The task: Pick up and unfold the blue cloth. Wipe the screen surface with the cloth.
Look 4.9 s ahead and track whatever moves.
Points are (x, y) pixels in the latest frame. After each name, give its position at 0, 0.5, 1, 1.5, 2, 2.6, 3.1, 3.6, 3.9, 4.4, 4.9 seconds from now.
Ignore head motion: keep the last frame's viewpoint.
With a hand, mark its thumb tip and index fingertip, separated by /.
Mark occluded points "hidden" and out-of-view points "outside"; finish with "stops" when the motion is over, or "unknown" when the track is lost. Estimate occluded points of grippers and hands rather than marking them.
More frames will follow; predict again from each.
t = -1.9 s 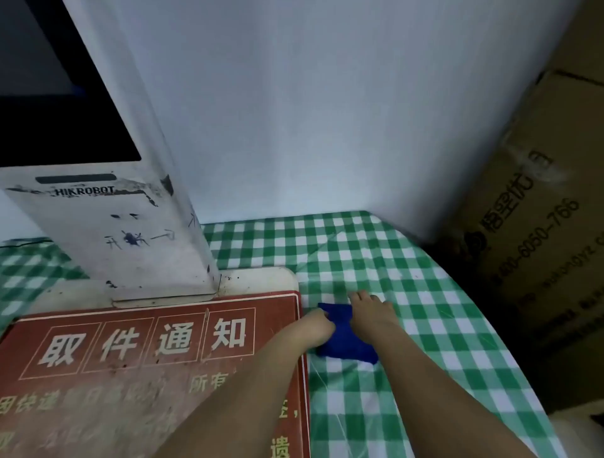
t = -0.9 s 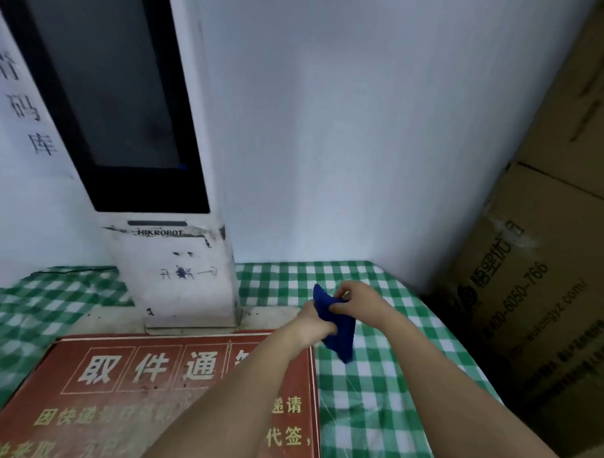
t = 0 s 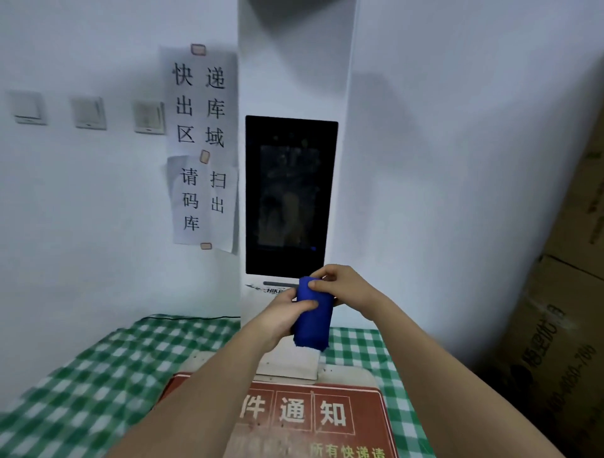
blue cloth: (313, 314) (260, 290) (275, 277) (283, 243) (245, 188) (259, 162) (273, 111) (262, 118) (249, 121) (246, 120) (254, 127)
left hand: (318, 302)/(315, 290) (258, 281)/(262, 278) (268, 261)/(265, 257) (273, 238)/(286, 245) (235, 180)/(246, 184) (240, 152)/(261, 155) (232, 148)/(232, 136) (244, 168)/(245, 145) (240, 172)/(240, 145) (242, 173)/(239, 144) (244, 177)/(242, 151)
right hand: (310, 282)/(307, 280) (264, 263)/(266, 261) (290, 249)/(298, 246) (290, 230)/(295, 235) (241, 191)/(252, 176) (248, 170)/(256, 151) (270, 118)/(276, 110) (280, 139)/(267, 120) (270, 140)/(258, 123) (263, 148)/(251, 124) (274, 151)/(261, 130)

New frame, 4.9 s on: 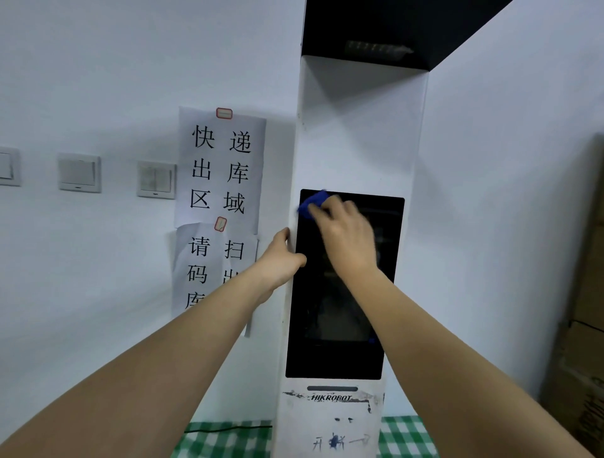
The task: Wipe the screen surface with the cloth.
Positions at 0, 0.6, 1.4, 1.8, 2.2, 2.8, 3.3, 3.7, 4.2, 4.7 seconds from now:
blue cloth: (312, 203) (313, 218) (332, 219) (337, 221) (342, 224) (390, 200) (385, 210) (395, 208) (393, 220) (373, 234)
left hand: (302, 262)/(292, 228) (304, 261)/(300, 239) (308, 263)/(300, 237) (312, 267)/(298, 236) (312, 265)/(286, 228) (318, 265)/(284, 229) (318, 268)/(283, 228) stops
right hand: (334, 230)/(321, 207) (339, 243)/(322, 220) (357, 243)/(340, 220) (362, 244)/(346, 222) (370, 238)/(352, 222) (398, 228)/(392, 204) (395, 237)/(387, 214) (405, 233)/(398, 211) (401, 245)/(397, 223) (391, 259)/(380, 237)

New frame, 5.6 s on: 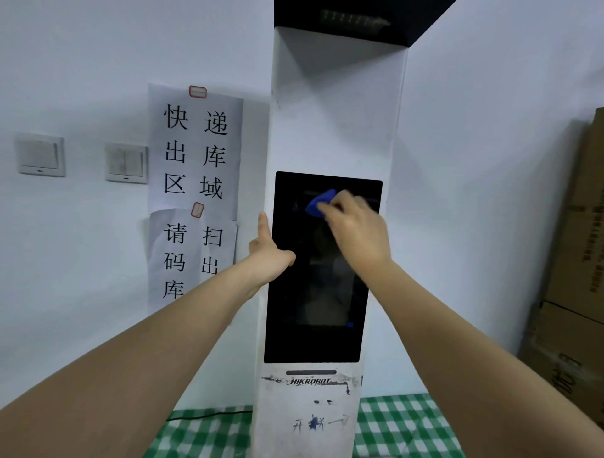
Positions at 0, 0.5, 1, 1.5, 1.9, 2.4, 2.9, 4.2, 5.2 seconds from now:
blue cloth: (320, 203) (319, 175) (289, 178) (271, 194) (272, 215) (282, 210) (300, 200) (320, 213) (334, 236)
left hand: (289, 257)/(262, 213) (289, 258)/(262, 213) (286, 261)/(261, 215) (286, 267)/(261, 231) (283, 275)/(258, 234) (283, 276)/(259, 239) (283, 277)/(258, 240) (282, 277)/(258, 240) (290, 273)/(259, 239)
right hand: (336, 224)/(326, 206) (327, 197)/(324, 180) (301, 204)/(294, 186) (300, 218)/(282, 198) (302, 235)/(282, 217) (307, 234)/(292, 212) (312, 227)/(303, 203) (332, 237)/(324, 216) (365, 264)/(343, 239)

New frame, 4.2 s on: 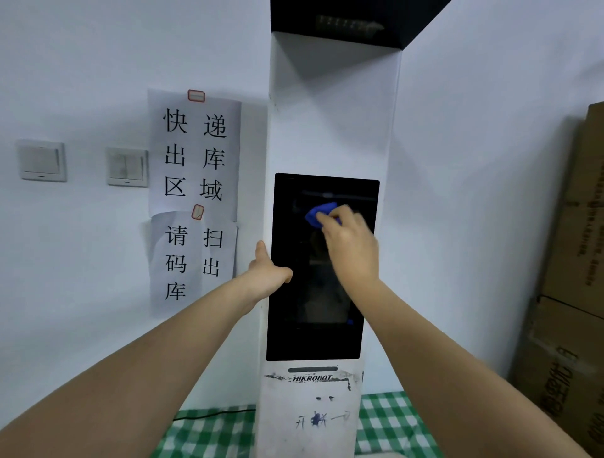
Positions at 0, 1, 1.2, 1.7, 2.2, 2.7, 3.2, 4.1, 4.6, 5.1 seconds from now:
blue cloth: (320, 213) (334, 236) (365, 202) (367, 207) (370, 222) (359, 240) (348, 234) (307, 221) (293, 224) (277, 244)
left hand: (284, 276)/(259, 240) (292, 273)/(261, 240) (300, 263)/(263, 235) (295, 269)/(262, 234) (294, 272)/(263, 235) (295, 274)/(264, 235) (292, 277)/(264, 236) (285, 288)/(264, 237) (282, 290)/(261, 237) (281, 296)/(267, 272)
right hand: (332, 236)/(324, 216) (365, 263)/(343, 238) (375, 221)/(371, 206) (377, 224)/(373, 209) (377, 235)/(374, 221) (367, 255)/(363, 241) (358, 248)/(352, 233) (319, 242)/(314, 223) (302, 249)/(298, 226) (294, 275)/(284, 251)

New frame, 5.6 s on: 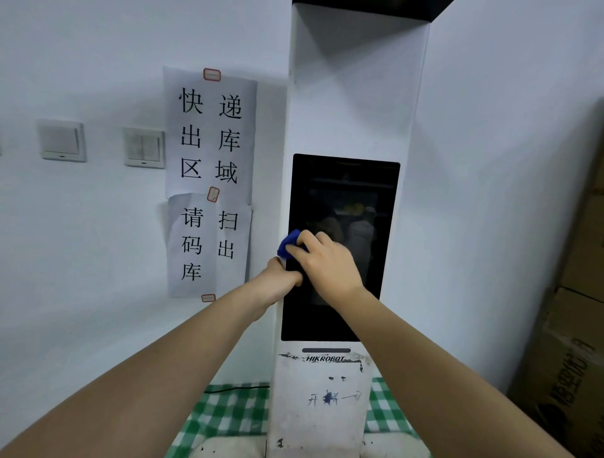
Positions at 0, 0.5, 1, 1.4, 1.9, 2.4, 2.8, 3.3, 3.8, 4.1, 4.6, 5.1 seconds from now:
blue cloth: (289, 244) (328, 218) (334, 223) (346, 220) (345, 234) (348, 235) (354, 243) (374, 226) (390, 216) (375, 250) (379, 247) (378, 244)
left hand: (298, 279)/(287, 261) (306, 275)/(278, 241) (305, 278)/(278, 241) (314, 278)/(280, 237) (317, 278)/(284, 236) (319, 277)/(284, 236) (320, 276)/(284, 236) (318, 276)/(283, 236) (317, 278)/(284, 237) (316, 280)/(284, 237) (316, 279)/(283, 238) (313, 286)/(283, 241)
right hand: (314, 270)/(296, 246) (338, 243)/(333, 220) (343, 249)/(338, 225) (353, 241)/(351, 222) (359, 261)/(350, 236) (364, 261)/(354, 239) (370, 272)/(360, 249) (384, 236)/(379, 224) (397, 225)/(395, 212) (384, 263)/(379, 249) (388, 256)/(385, 244) (387, 255)/(385, 242)

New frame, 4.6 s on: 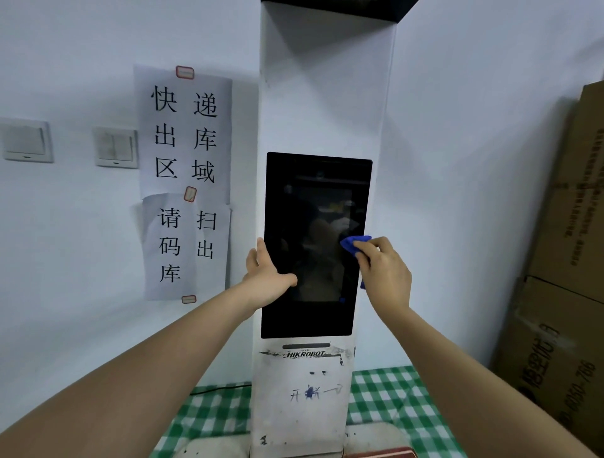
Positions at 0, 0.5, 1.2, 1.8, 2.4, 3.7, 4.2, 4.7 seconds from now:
blue cloth: (354, 243) (353, 240) (336, 256) (355, 228) (311, 246) (286, 247) (278, 243) (274, 234)
left hand: (292, 276)/(259, 236) (290, 283)/(259, 239) (289, 289)/(259, 238) (288, 291)/(260, 238) (286, 290)/(260, 238) (281, 297)/(254, 255) (278, 299)/(253, 258) (276, 305)/(252, 258)
right hand: (362, 251)/(359, 239) (361, 251)/(360, 238) (344, 273)/(341, 256) (358, 240)/(358, 227) (315, 263)/(314, 245) (300, 273)/(291, 247) (294, 266)/(285, 242) (289, 258)/(281, 235)

